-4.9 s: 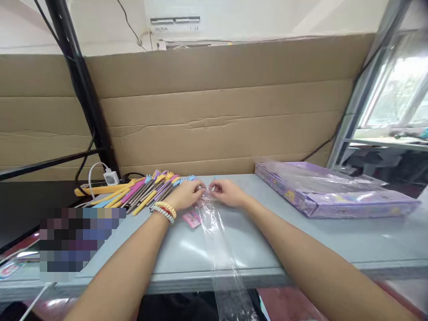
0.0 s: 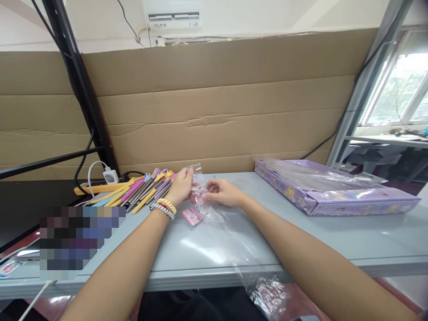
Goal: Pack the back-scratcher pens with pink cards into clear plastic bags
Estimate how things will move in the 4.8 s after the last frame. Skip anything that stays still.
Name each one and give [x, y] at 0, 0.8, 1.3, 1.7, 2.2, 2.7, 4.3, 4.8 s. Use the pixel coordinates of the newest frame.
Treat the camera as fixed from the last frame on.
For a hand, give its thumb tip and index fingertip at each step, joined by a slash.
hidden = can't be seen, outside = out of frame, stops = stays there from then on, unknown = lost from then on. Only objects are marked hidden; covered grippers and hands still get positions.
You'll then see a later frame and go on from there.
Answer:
long clear plastic bag: [233, 239] [192, 231] [191, 233] [209, 187] [206, 167] [211, 173] hidden hidden
left hand: [195, 169]/[194, 177] [206, 176]/[201, 189] [205, 176]/[205, 181] [208, 194]/[198, 198] [181, 172]/[182, 174] [185, 179]/[184, 177] [229, 178]/[228, 160] [197, 188]/[194, 183]
right hand: [202, 198]/[206, 193] [205, 184]/[212, 183] [207, 180]/[210, 184] [235, 159]/[233, 169] [231, 163]/[235, 162] [237, 160]/[234, 166] [213, 182]/[214, 188] [221, 183]/[220, 187]

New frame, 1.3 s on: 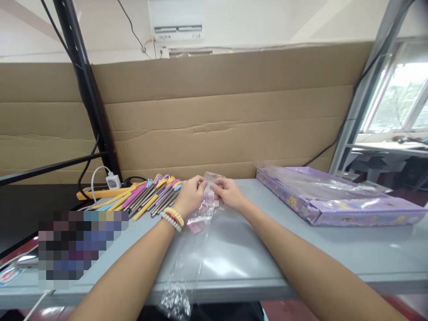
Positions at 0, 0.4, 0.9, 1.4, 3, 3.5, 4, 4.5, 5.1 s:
long clear plastic bag: [193, 243] [211, 194] [208, 174] [213, 180] hidden hidden hidden hidden hidden
left hand: [206, 183]/[207, 188] [210, 202]/[199, 206] [183, 179]/[184, 181] [186, 186]/[186, 184] [231, 186]/[230, 168] [199, 195]/[195, 190] [210, 213]/[203, 203] [216, 218]/[206, 207] [212, 230]/[203, 215]
right hand: [209, 187]/[212, 192] [237, 167]/[234, 176] [233, 171]/[236, 170] [239, 167]/[235, 173] [215, 189]/[216, 195] [222, 191]/[221, 194] [220, 197]/[221, 196] [231, 179]/[228, 187] [225, 185]/[228, 195]

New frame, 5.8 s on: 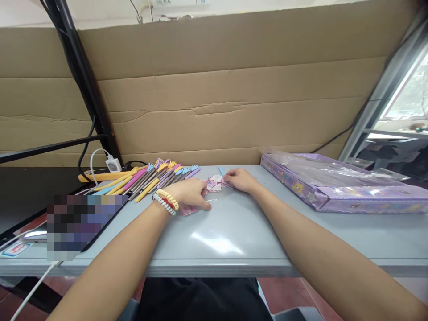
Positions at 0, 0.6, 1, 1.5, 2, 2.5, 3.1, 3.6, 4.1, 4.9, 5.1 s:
long clear plastic bag: [218, 197] [218, 197] [219, 197] [223, 191] [211, 175] [208, 233] [200, 238] [213, 244] [233, 240] [229, 241] [240, 240]
small pink card: [188, 210] [188, 210] hidden hidden hidden [206, 161] [214, 166] [217, 164] [216, 169] [214, 169] [212, 172]
left hand: [209, 209]/[201, 199] [208, 211]/[202, 200] [206, 209]/[202, 204] [202, 188]/[200, 193] [184, 155]/[190, 157] [199, 174]/[206, 175] [203, 180]/[213, 179] [205, 183]/[219, 183] [206, 186]/[216, 186] [205, 174]/[209, 175] [206, 171]/[204, 163]
right hand: [225, 178]/[225, 182] [224, 179]/[223, 181] [225, 177]/[224, 180] [225, 177]/[225, 182] [222, 178]/[222, 183] [220, 165]/[219, 179] [216, 172]/[218, 181] [215, 171]/[219, 182] [214, 177]/[220, 182] stops

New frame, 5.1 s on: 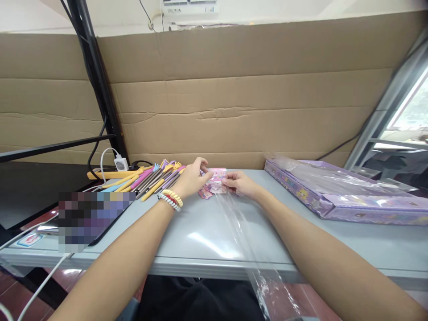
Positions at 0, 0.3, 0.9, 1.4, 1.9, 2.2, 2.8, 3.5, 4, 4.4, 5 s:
long clear plastic bag: [244, 243] [242, 242] [213, 245] [199, 250] [192, 248] [189, 248] [191, 246] [191, 246] [185, 243] [228, 238] [234, 241]
small pink card: [217, 175] [217, 181] [219, 179] [219, 180] [220, 180] [233, 164] [251, 154] [227, 187] hidden hidden hidden
left hand: [211, 173]/[209, 166] [211, 177]/[215, 172] [217, 183]/[218, 169] [213, 180]/[216, 170] [213, 181]/[217, 169] [210, 182]/[216, 167] [206, 183]/[213, 171] [206, 185]/[213, 173] [210, 183]/[215, 171] [217, 189]/[219, 174] [219, 184]/[219, 181]
right hand: [220, 181]/[225, 186] [221, 185]/[220, 175] [223, 168]/[228, 178] [226, 175]/[225, 176] [222, 176]/[223, 180] [236, 162]/[236, 165] [250, 160]/[252, 160] [228, 188]/[229, 178] [221, 181]/[222, 186] [221, 180]/[225, 184] [218, 184]/[221, 188]

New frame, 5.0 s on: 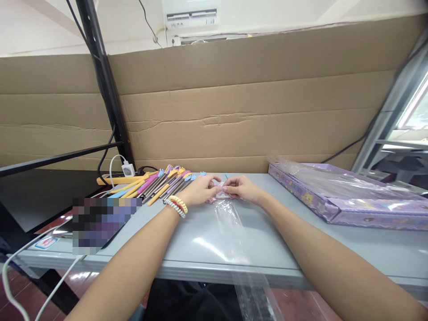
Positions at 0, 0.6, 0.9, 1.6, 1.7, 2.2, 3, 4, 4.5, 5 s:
long clear plastic bag: [239, 245] [239, 246] [240, 246] [233, 246] [231, 241] [226, 195] [290, 154] [301, 159] [318, 160] hidden
left hand: [222, 188]/[222, 185] [218, 185]/[217, 190] [220, 187]/[216, 194] [215, 183]/[212, 191] [213, 178]/[211, 185] [191, 159]/[191, 163] [205, 170]/[202, 168] [207, 174]/[205, 172] [208, 177]/[207, 179] [208, 179]/[208, 182]
right hand: [222, 189]/[224, 192] [221, 188]/[224, 192] [221, 187]/[224, 192] [221, 186]/[224, 190] [221, 188]/[225, 193] [223, 197]/[225, 199] [280, 157]/[291, 160] [293, 154]/[303, 158] [300, 151]/[304, 154] unknown

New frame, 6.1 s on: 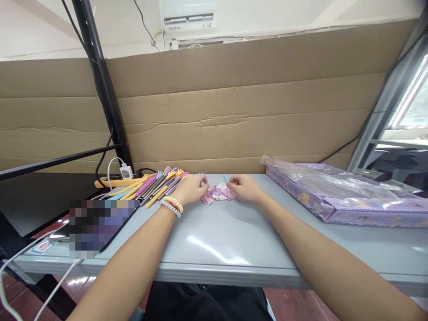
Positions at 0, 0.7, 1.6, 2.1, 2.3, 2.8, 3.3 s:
left hand: [207, 185]/[207, 187] [202, 183]/[200, 180] [200, 190]/[193, 181] [196, 190]/[192, 183] [199, 191]/[193, 182] [201, 191]/[193, 182] [192, 183]/[187, 181]
right hand: [228, 184]/[230, 190] [227, 191]/[229, 195] stops

